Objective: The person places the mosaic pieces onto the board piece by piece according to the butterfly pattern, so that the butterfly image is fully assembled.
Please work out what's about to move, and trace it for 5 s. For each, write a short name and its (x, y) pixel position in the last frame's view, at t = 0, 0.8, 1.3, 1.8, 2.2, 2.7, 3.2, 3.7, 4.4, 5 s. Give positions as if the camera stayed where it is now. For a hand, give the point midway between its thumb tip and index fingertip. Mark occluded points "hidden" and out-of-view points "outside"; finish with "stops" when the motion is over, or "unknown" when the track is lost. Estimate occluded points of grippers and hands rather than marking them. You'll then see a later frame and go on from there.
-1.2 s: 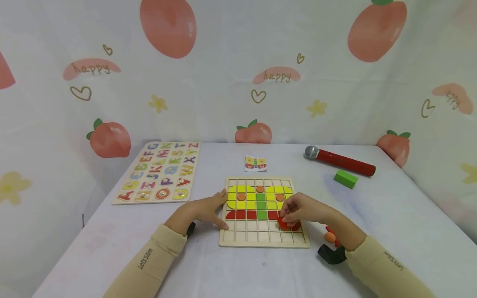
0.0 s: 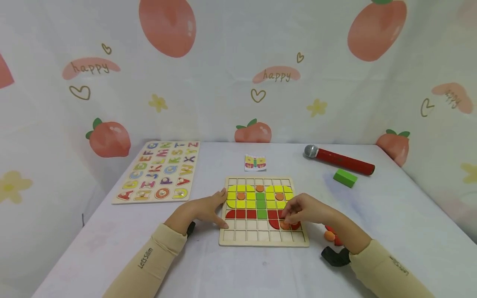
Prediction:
blue semicircle mosaic piece: hidden (348, 244) (348, 243) (348, 244) (346, 243) (346, 244) (344, 246) (338, 250) (315, 236) (265, 215)
right hand: (282, 222) (341, 236) (345, 246) (348, 247) (344, 246) (344, 248) (342, 251) (337, 253) (311, 241) (266, 218)

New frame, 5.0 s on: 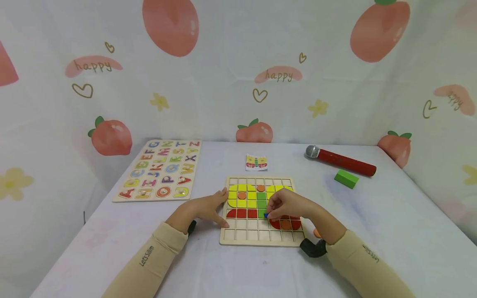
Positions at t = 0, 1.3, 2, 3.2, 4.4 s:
red quarter-circle mosaic piece: hidden hidden hidden (331, 227) (300, 215)
right hand: (267, 218) (260, 223) (262, 222) (333, 230) (296, 213)

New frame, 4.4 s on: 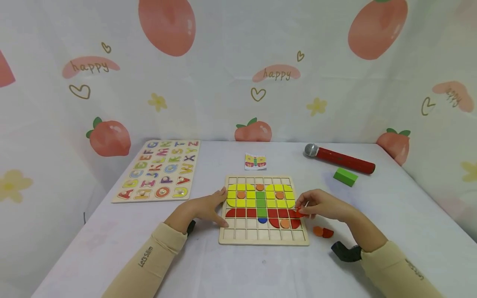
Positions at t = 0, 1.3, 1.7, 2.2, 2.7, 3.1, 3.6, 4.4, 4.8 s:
red quarter-circle mosaic piece: (299, 214) (251, 222) stops
orange round mosaic piece: (317, 231) (317, 231) (317, 231) (317, 231) (318, 232) (316, 231) (312, 226) (274, 211) (251, 215)
right hand: (295, 212) (250, 222) (267, 217) (308, 227) (319, 234) (313, 233) (309, 228) (271, 211) (247, 214)

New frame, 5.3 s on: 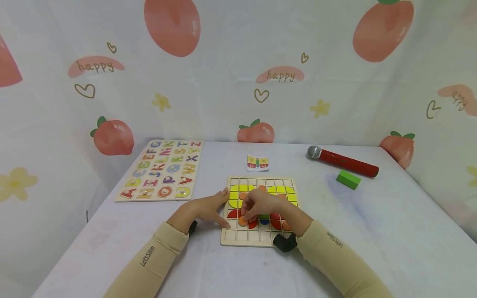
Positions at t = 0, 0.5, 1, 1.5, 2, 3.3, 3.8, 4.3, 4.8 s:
red quarter-circle mosaic piece: (320, 234) (320, 234) (320, 234) (314, 230) (315, 227) (243, 214) (232, 220) stops
right hand: (240, 220) (242, 220) (278, 216) (308, 225) (309, 230) (243, 213) (230, 220) (230, 223) (233, 218)

